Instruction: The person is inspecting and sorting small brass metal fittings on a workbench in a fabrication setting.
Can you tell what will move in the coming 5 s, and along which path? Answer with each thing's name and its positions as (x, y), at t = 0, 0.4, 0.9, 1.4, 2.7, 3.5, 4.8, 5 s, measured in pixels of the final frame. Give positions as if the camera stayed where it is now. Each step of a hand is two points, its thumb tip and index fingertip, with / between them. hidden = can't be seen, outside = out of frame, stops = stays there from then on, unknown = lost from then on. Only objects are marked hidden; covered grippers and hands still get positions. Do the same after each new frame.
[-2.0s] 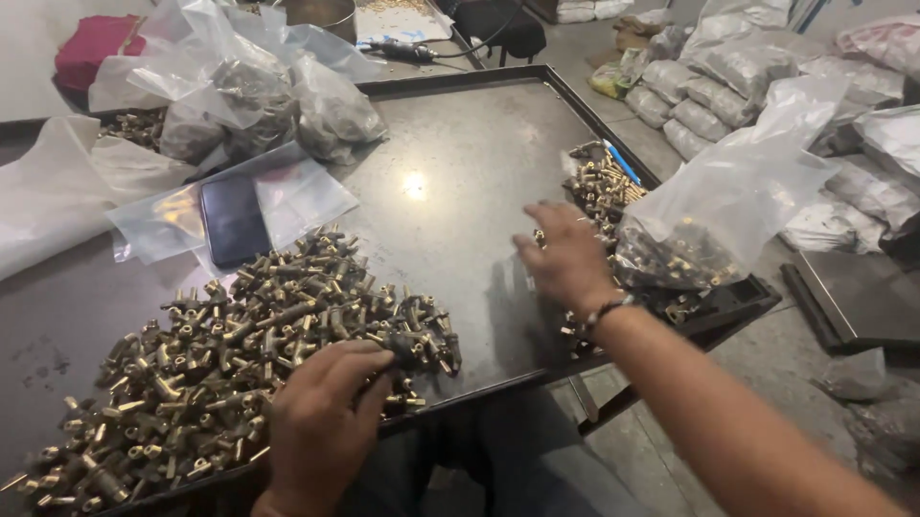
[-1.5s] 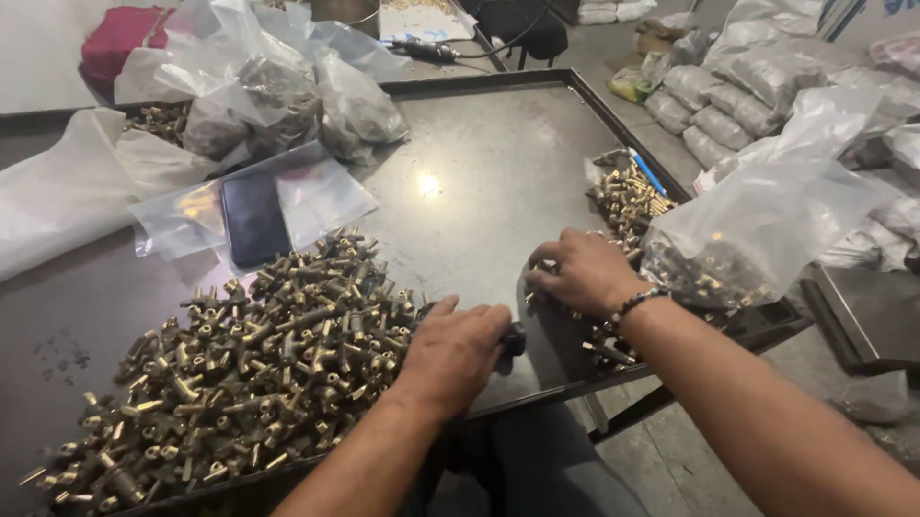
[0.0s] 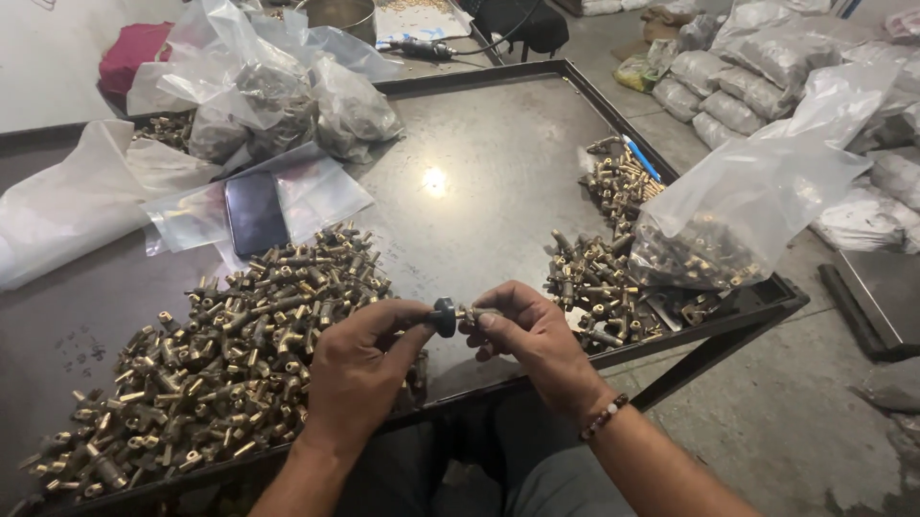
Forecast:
black round knob tool: (444, 317) (453, 323) (453, 335) (377, 313) (464, 336) (370, 320) (469, 342) (474, 353)
left hand: (425, 327)/(425, 311) (439, 333)/(440, 314) (434, 345)/(438, 331) (361, 327)/(355, 307) (447, 344)/(451, 327) (353, 337)/(345, 314) (453, 355)/(454, 334) (455, 362)/(460, 342)
right hand: (488, 317)/(480, 308) (482, 327)/(476, 319) (481, 327)/(472, 329) (541, 277)/(534, 233) (498, 332)/(487, 333) (464, 332)/(471, 284) (517, 357)/(511, 341) (507, 367)/(504, 353)

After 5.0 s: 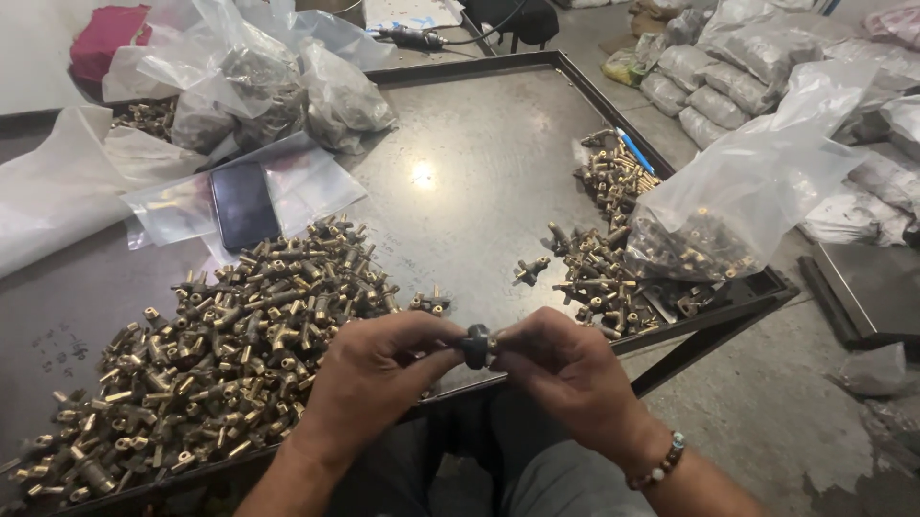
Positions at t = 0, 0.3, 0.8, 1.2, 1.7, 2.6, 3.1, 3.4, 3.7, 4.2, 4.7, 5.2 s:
black round knob tool: (476, 346) (467, 352) (436, 329) (409, 326) (449, 321) (452, 339) (454, 342) (393, 331) (422, 335) (462, 320) (476, 347) (470, 348)
small brass valve fitting: (532, 270) (532, 270) (532, 270) (539, 268) (497, 314) (474, 338) (488, 335) hidden hidden hidden hidden hidden
small brass valve fitting: hidden hidden hidden hidden hidden hidden hidden hidden (569, 279) (520, 296) (497, 345) (492, 348)
left hand: (457, 355)/(461, 335) (450, 354)/(457, 343) (425, 352)/(427, 329) (386, 336)/(383, 315) (434, 336)/(432, 316) (437, 345)/(442, 333) (435, 365)/(439, 340) (376, 341)/(370, 321) (399, 351)/(399, 326) (445, 337)/(442, 316) (459, 355)/(458, 333) (448, 360)/(454, 335)
right hand: (508, 360)/(505, 346) (502, 359)/(501, 348) (513, 326)/(504, 325) (552, 270)/(537, 247) (510, 317)/(498, 303) (492, 338)/(479, 333) (502, 322)/(495, 347) (534, 285)/(533, 256) (585, 275)/(577, 264) (534, 306)/(527, 296) (501, 358)/(486, 344) (501, 348)/(497, 361)

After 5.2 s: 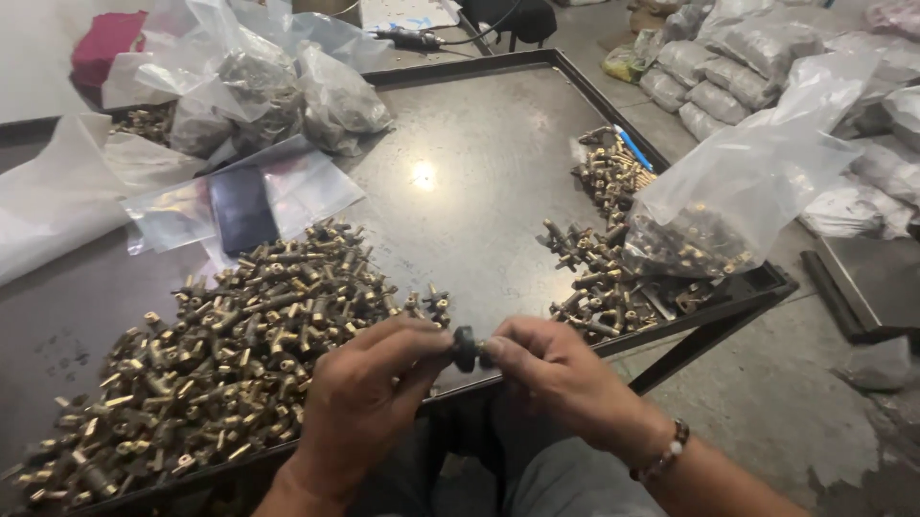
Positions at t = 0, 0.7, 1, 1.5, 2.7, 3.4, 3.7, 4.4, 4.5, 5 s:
black round knob tool: (463, 349) (394, 337) (418, 344) (453, 342) (436, 321) (400, 287) (445, 279) (452, 270) (448, 269) (454, 283)
small brass valve fitting: hidden hidden (521, 247) (484, 338) (458, 315) hidden hidden hidden hidden hidden
small brass valve fitting: hidden hidden hidden hidden hidden hidden (546, 253) (482, 271) (480, 270) (473, 288)
left hand: (441, 362)/(446, 337) (372, 352)/(368, 329) (403, 358)/(398, 338) (437, 353)/(433, 335) (419, 323)/(425, 316) (384, 296)/(379, 278) (432, 292)/(431, 276) (439, 279)/(440, 264) (435, 277)/(437, 263) (442, 292)/(443, 273)
right hand: (494, 348)/(491, 362) (531, 228)/(547, 206) (511, 240)/(515, 235) (507, 329)/(495, 333) (462, 312)/(461, 319) (564, 257)/(546, 238) (543, 259)/(545, 248) (488, 280)/(484, 265) (490, 280)/(486, 266) (481, 292)/(476, 281)

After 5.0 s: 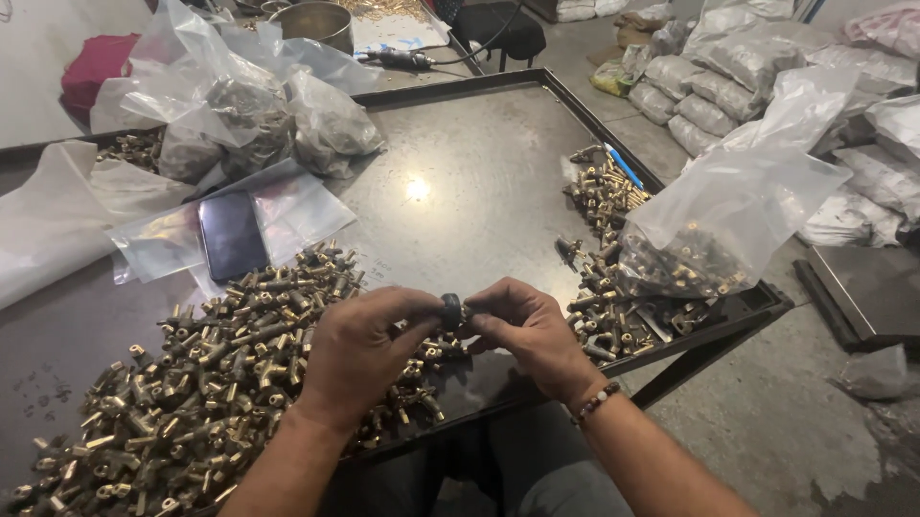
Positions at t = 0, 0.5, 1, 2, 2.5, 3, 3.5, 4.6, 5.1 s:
black round knob tool: (450, 312) (441, 318) (376, 299) (437, 329) (442, 322) (432, 330) (425, 336) (429, 345) (427, 351)
small brass valve fitting: hidden hidden hidden (474, 303) (470, 315) (452, 330) (446, 331) hidden hidden
left hand: (438, 320)/(439, 301) (426, 326)/(429, 315) (369, 319)/(358, 301) (421, 346)/(417, 325) (428, 334)/(425, 316) (418, 328)/(423, 322) (410, 351)/(408, 330) (414, 361)/(416, 339) (408, 360)/(411, 341)
right hand: (479, 317)/(473, 306) (473, 323)/(465, 311) (462, 308)/(457, 271) (484, 294)/(481, 290) (485, 302)/(477, 314) (464, 326)/(455, 320) (456, 314)/(455, 342) (477, 360)/(465, 350) (449, 359)/(442, 346)

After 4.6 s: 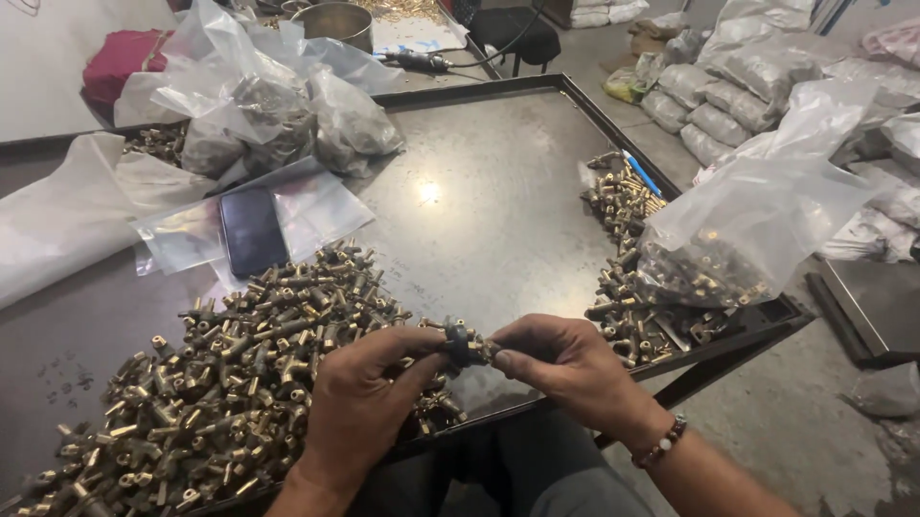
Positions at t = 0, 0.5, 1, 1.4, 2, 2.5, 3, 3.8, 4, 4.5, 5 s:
black round knob tool: (457, 345) (452, 350) (434, 334) (347, 307) (401, 325) (440, 322) (460, 337) (441, 350) (423, 349) (420, 352) (420, 345)
small brass valve fitting: (487, 350) (475, 349) (454, 333) hidden hidden hidden hidden hidden hidden hidden hidden
small brass valve fitting: hidden hidden hidden hidden hidden (479, 323) (482, 342) (464, 346) (446, 348) stops
left hand: (441, 360)/(444, 339) (434, 360)/(437, 340) (415, 347)/(414, 325) (339, 324)/(331, 303) (383, 337)/(376, 316) (424, 337)/(421, 317) (440, 347)/(441, 327) (415, 369)/(422, 345) (402, 359)/(400, 331) (292, 220)/(223, 177) (292, 211)/(218, 169)
right hand: (502, 361)/(489, 351) (476, 359)/(469, 347) (458, 326)/(452, 336) (436, 311)/(430, 284) (599, 314)/(601, 300) (501, 319)/(481, 315) (490, 332)/(475, 340) (463, 335)/(464, 365) (457, 339)/(457, 358) (448, 347)/(453, 345) (449, 342)/(456, 343)

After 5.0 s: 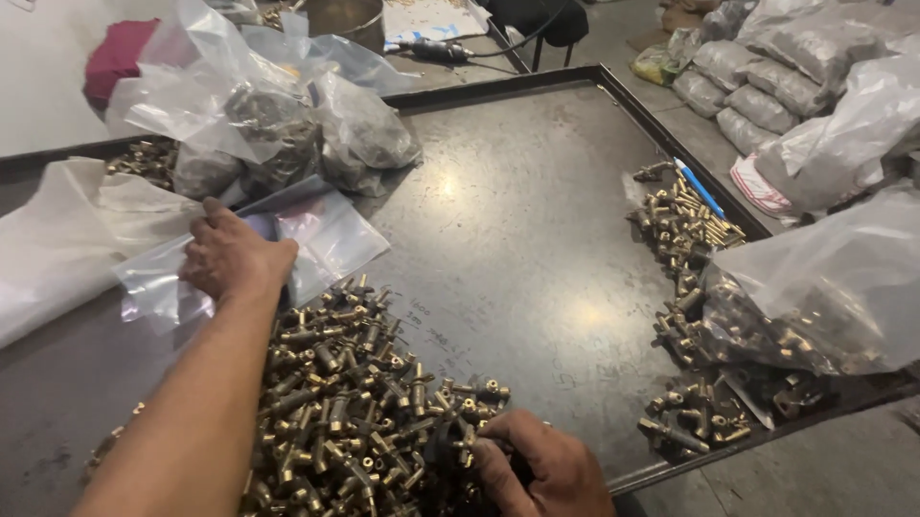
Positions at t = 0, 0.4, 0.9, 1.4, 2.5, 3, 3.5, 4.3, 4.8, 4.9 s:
black round knob tool: (443, 445) (441, 447) (453, 455) (480, 475) (388, 468) (491, 516) outside (502, 515) (468, 492) (491, 500)
small brass valve fitting: (469, 445) (466, 447) (478, 444) (501, 440) hidden hidden hidden hidden hidden hidden
small brass valve fitting: hidden hidden hidden hidden hidden (634, 435) (561, 514) (522, 479) hidden hidden
small brass valve fitting: hidden hidden hidden hidden hidden hidden (691, 450) (691, 450) (669, 399) (664, 394)
left hand: (289, 248)/(200, 202) (291, 246)/(199, 202) (450, 437)/(444, 395) (459, 504)/(458, 473) (375, 492)/(366, 461) outside/(470, 490) outside/(516, 514) outside/(474, 512) (445, 515)/(442, 480) outside/(468, 486)
right hand: (480, 446)/(488, 439) (480, 447)/(488, 441) (487, 447)/(484, 432) (510, 435)/(496, 443) (574, 445)/(568, 398) (638, 460)/(640, 437) outside/(555, 512) (535, 474)/(525, 478) (671, 397)/(657, 382) (652, 398)/(651, 384)

